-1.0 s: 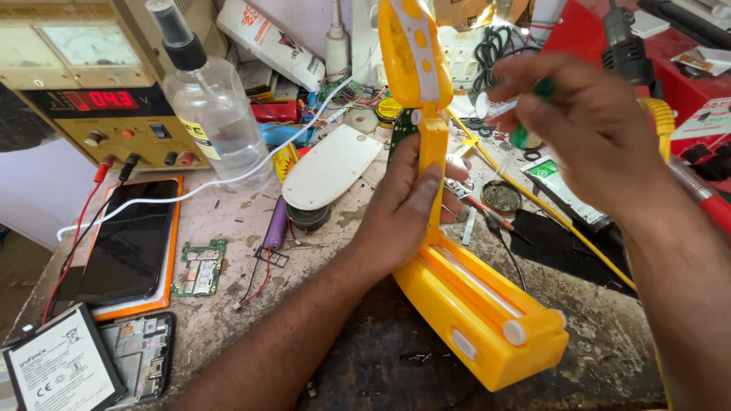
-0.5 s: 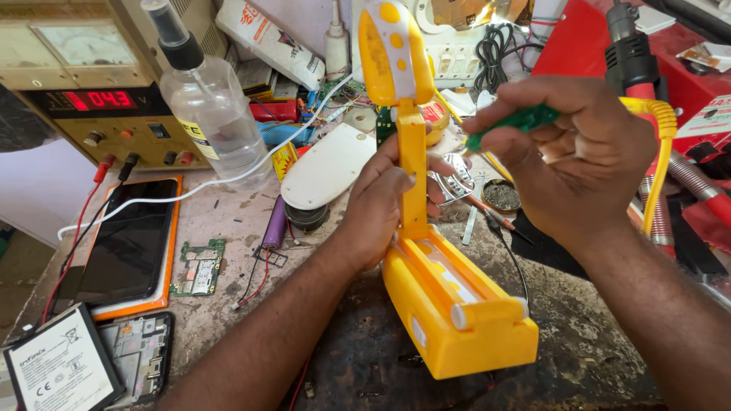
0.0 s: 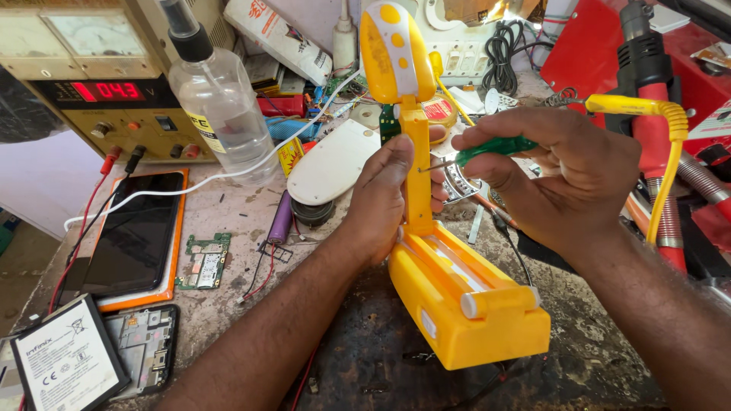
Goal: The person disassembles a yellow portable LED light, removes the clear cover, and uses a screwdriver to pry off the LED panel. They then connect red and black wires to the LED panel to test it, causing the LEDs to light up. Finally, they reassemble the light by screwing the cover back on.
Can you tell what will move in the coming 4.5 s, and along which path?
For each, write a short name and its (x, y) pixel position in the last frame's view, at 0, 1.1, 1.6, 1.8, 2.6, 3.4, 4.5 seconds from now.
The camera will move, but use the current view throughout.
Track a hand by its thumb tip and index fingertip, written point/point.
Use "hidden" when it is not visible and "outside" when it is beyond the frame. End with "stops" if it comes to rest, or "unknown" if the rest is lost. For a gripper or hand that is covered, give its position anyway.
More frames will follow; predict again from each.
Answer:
green-handled screwdriver: (482, 152) (460, 151) (459, 155) (451, 155) (468, 141) (474, 143) (467, 176)
left hand: (404, 140)/(438, 135) (401, 140)/(433, 139) (408, 144)/(438, 141) (404, 142)/(436, 141) (412, 147)/(441, 140) (422, 156)/(442, 146) (421, 158)/(439, 152)
right hand: (469, 165)/(490, 126) (478, 163)/(470, 125) (470, 153)/(469, 124) (474, 166)/(465, 132) (477, 159)/(482, 120) (494, 154)/(489, 119) (431, 182)/(429, 171)

